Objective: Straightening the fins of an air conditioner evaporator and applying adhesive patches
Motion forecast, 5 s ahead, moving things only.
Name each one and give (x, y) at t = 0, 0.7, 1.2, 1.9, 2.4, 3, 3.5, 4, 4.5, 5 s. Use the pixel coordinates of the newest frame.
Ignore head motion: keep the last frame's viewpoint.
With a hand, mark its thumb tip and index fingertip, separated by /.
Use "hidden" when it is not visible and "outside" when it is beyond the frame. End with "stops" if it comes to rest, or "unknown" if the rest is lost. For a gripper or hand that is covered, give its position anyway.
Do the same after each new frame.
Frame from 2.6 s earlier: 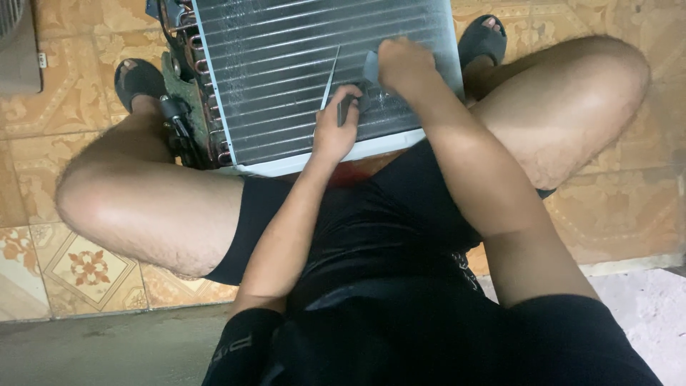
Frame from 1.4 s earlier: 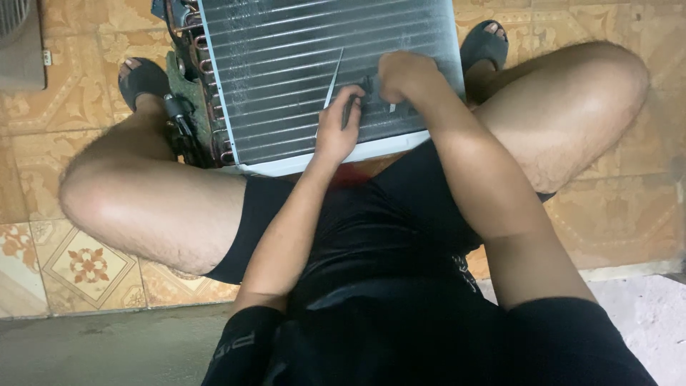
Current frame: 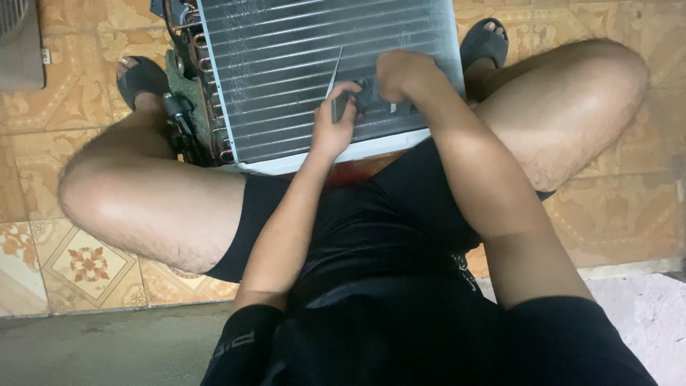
left hand: (351, 101)/(360, 89) (351, 107)/(362, 91) (351, 105)/(361, 90) (342, 104)/(348, 86) (347, 103)/(356, 91) (348, 103)/(354, 92) (347, 111)/(352, 94) (339, 98)/(342, 84) (343, 105)/(351, 89) (347, 106)/(353, 94)

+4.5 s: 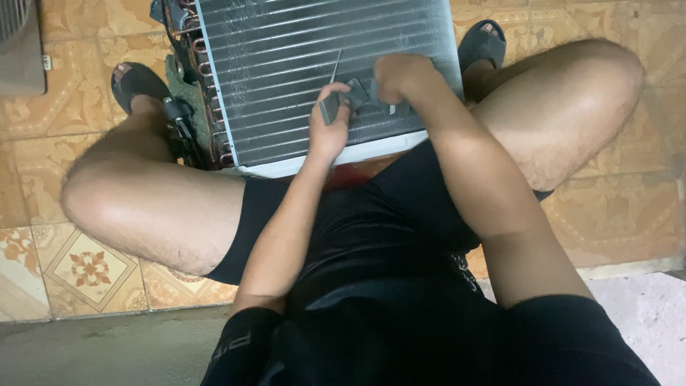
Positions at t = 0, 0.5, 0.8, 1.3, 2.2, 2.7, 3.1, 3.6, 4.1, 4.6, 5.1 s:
grey adhesive patch strip: (341, 101) (343, 104) (342, 104) (340, 100) (343, 106) (339, 108) (342, 109) (342, 109) (345, 105) (337, 110) (327, 106)
left hand: (343, 105)/(351, 89) (347, 106)/(353, 94) (347, 107)/(354, 92) (342, 104)/(350, 90) (344, 113)/(355, 97) (345, 114)/(354, 98) (347, 114)/(356, 98) (349, 114)/(357, 99) (350, 107)/(359, 93) (342, 117)/(352, 98) (329, 110)/(333, 96)
right hand: (396, 90)/(396, 92) (392, 89)/(394, 86) (392, 94)/(393, 92) (391, 96)/(394, 97) (393, 102)/(394, 103) (392, 99)/(392, 99) (391, 101)/(394, 101) (390, 102)/(391, 105) (392, 98)/(392, 98) (382, 110)/(388, 102) (380, 116)/(387, 106)

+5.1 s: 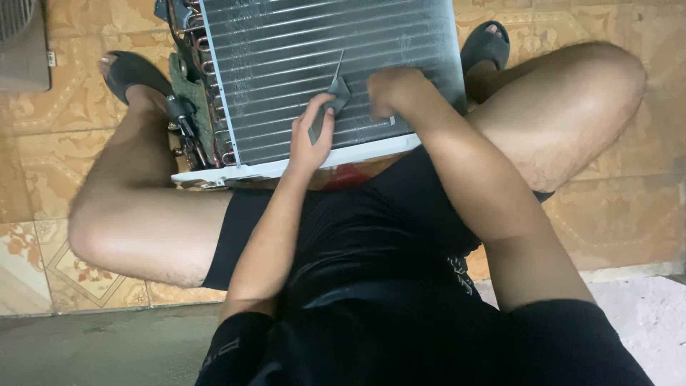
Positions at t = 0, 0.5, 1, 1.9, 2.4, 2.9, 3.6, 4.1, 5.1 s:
flat metal fin-straightening blade: (390, 119) (390, 119) (390, 117) (417, 109) (371, 118) (357, 132) (382, 136) (349, 84) (361, 82)
right hand: (382, 118)/(388, 108) (385, 115)/(390, 108) (384, 115)/(389, 105) (412, 86)/(423, 91) (385, 123)/(400, 96) (356, 147)/(368, 117) (384, 146)/(388, 118) (339, 95)/(381, 99) (373, 96)/(366, 78)

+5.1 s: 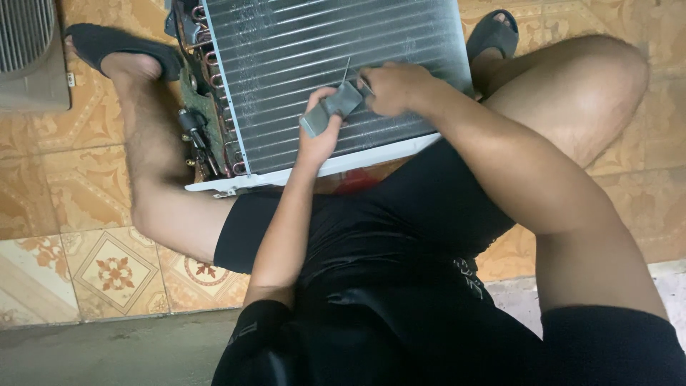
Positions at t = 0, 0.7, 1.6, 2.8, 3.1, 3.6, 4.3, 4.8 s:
grey adhesive patch strip: (331, 109) (338, 118) (342, 113) (345, 99) stops
flat metal fin-straightening blade: (363, 87) (361, 78) (358, 49) (385, 95) (384, 85) (381, 82) (379, 83) (376, 79)
left hand: (337, 118)/(337, 91) (342, 118)/(352, 102) (347, 113)/(348, 103) (350, 101)/(351, 94) (350, 105)/(353, 98) (352, 108)/(354, 96) (354, 108)/(357, 95) (350, 111)/(350, 95)
right hand: (375, 100)/(368, 83) (368, 91)/(377, 89) (359, 54)/(360, 46) (412, 99)/(413, 105) (407, 95)/(406, 88) (401, 89)/(402, 90) (397, 94)/(400, 89) (399, 94)/(399, 87)

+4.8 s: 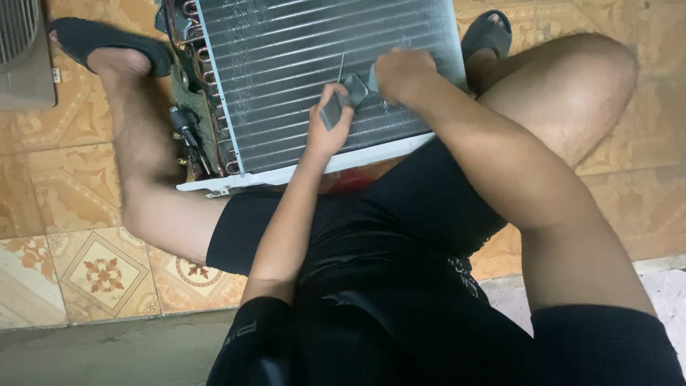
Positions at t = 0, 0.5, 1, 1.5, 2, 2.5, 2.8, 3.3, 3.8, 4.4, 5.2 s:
grey adhesive patch strip: (343, 101) (345, 102) (344, 104) (341, 101) (341, 101) (352, 106) stops
flat metal fin-straightening blade: (373, 77) (375, 83) (375, 85) (376, 76) (386, 84) (388, 91) (388, 93) (387, 96) stops
left hand: (346, 109)/(347, 93) (349, 109)/(350, 95) (348, 110)/(350, 97) (345, 108)/(348, 93) (344, 106)/(347, 94) (354, 112)/(358, 99) (363, 115)/(366, 99) stops
right hand: (395, 92)/(396, 85) (396, 91)/(397, 88) (396, 98)/(394, 92) (392, 89)/(397, 82) (399, 96)/(407, 86) (412, 97)/(408, 95) (407, 98)/(404, 91) (408, 95)/(407, 96) (403, 98)/(406, 92) (396, 90)/(399, 91) (398, 94)/(401, 94)

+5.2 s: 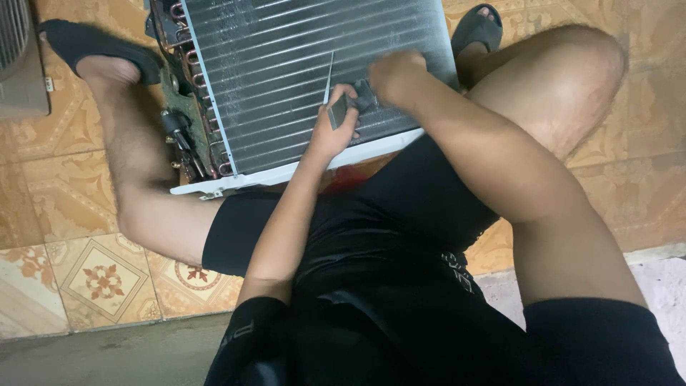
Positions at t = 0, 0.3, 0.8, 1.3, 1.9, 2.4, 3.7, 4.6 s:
right hand: (390, 91)/(392, 90) (392, 93)/(393, 92) (392, 94)/(394, 91) (388, 90)/(391, 89) (385, 91)/(393, 97) (395, 97)/(395, 94) (402, 97)/(399, 103) (398, 98)/(399, 103)

